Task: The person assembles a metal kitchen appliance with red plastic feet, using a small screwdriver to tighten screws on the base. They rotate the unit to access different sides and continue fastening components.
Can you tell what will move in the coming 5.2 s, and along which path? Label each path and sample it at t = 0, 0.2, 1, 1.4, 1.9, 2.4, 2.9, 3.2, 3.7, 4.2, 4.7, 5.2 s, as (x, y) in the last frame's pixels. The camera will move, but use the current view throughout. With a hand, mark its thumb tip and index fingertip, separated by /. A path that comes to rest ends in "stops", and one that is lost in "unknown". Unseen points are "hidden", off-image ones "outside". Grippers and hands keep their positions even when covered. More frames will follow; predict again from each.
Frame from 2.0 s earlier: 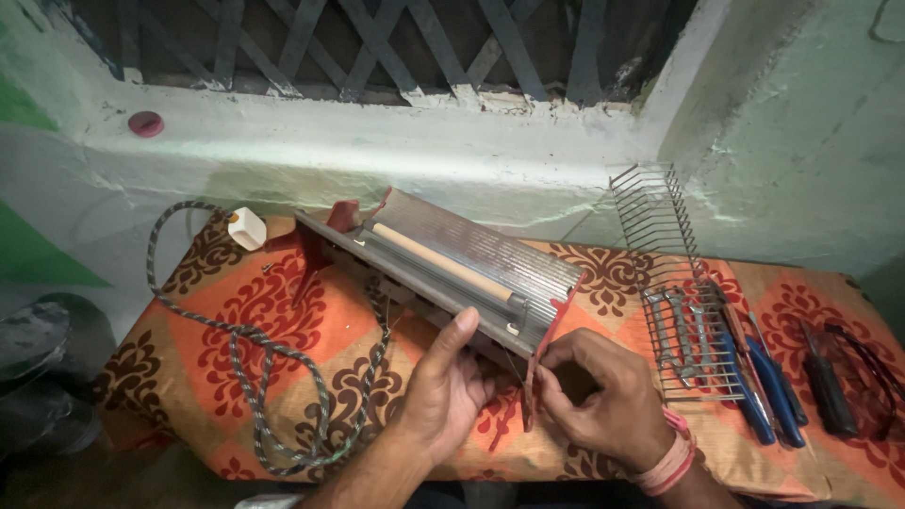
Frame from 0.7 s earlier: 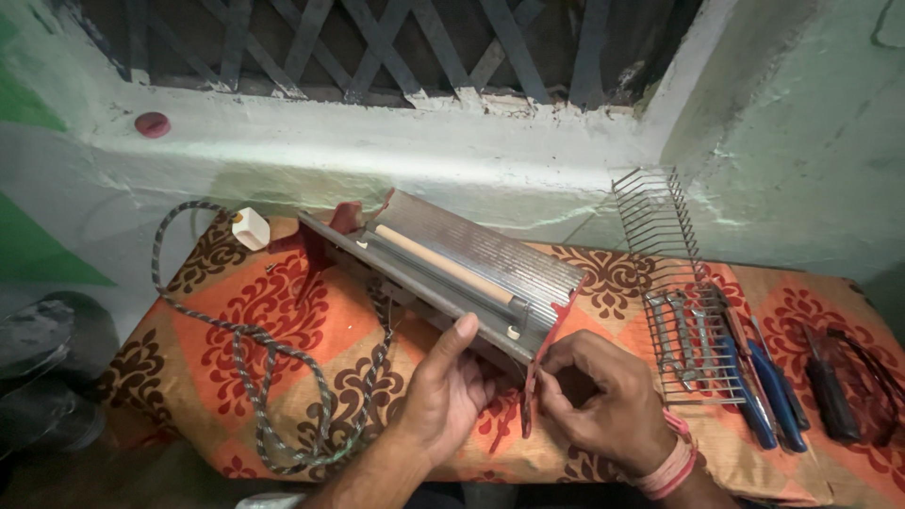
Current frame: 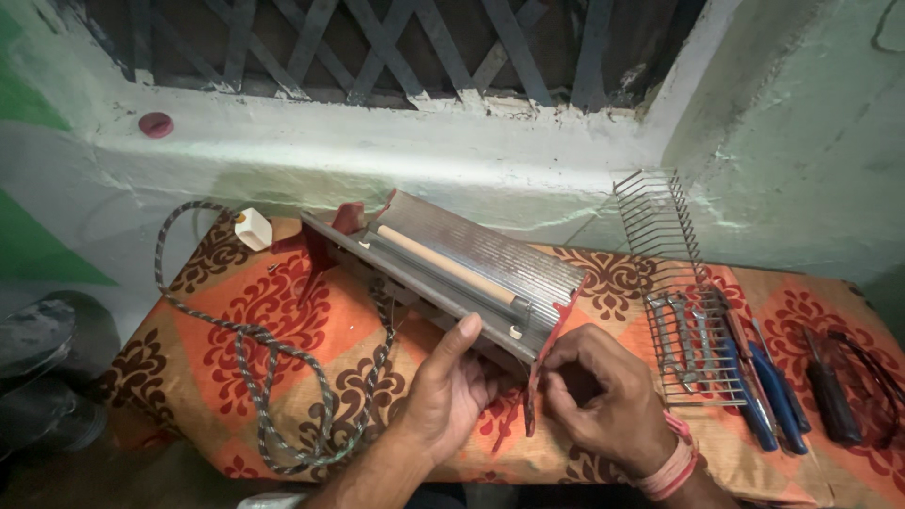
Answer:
small metal screw: hidden hidden hidden hidden hidden hidden hidden (548, 359) (560, 354) (498, 363) (444, 370) hidden
left hand: (468, 320)/(506, 320) (468, 320)/(507, 319) (467, 318)/(508, 321) (472, 317)/(507, 317) (474, 317)/(512, 322) (473, 320)/(512, 324) (471, 325)/(504, 329) (465, 334)/(497, 342) (434, 359)/(438, 356) (468, 378)/(485, 365) (422, 366)/(433, 366) (302, 314)/(306, 310)
right hand: (550, 378)/(554, 361) (547, 376)/(555, 359) (544, 380)/(551, 368) (547, 383)/(549, 370) (547, 382)/(551, 371) (554, 380)/(558, 369) (554, 380)/(558, 371) (558, 379)/(562, 373) (578, 358)/(584, 349) (521, 389)/(523, 375) (481, 415)/(467, 387) (459, 438)/(450, 422)

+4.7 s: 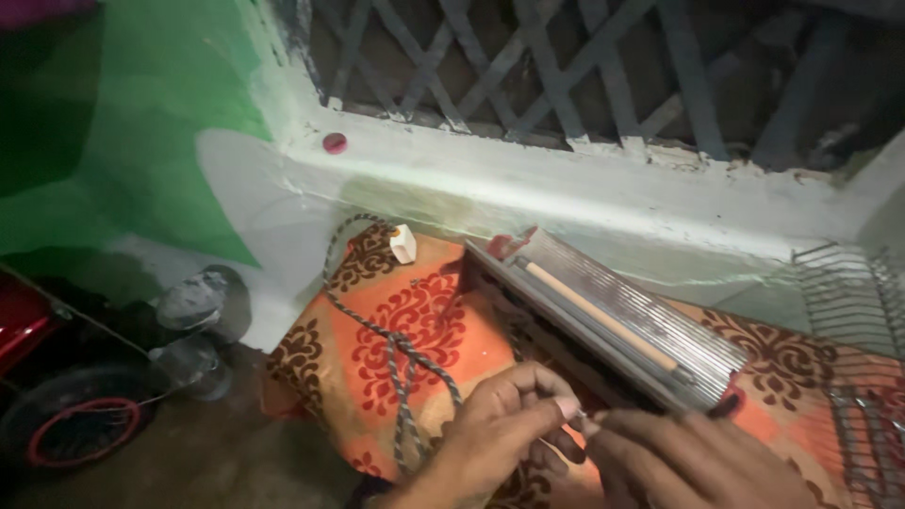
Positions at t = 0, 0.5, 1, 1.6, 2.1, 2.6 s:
left hand: (564, 407)/(573, 409) (448, 330)/(451, 327) (395, 288)/(393, 284) (397, 284)/(397, 281) (397, 284)/(396, 273) (435, 302)/(424, 262)
right hand: (615, 473)/(605, 440) (581, 489)/(572, 470) (580, 490)/(571, 469) (588, 495)/(578, 471) (599, 502)/(587, 480) (673, 473)/(680, 439)

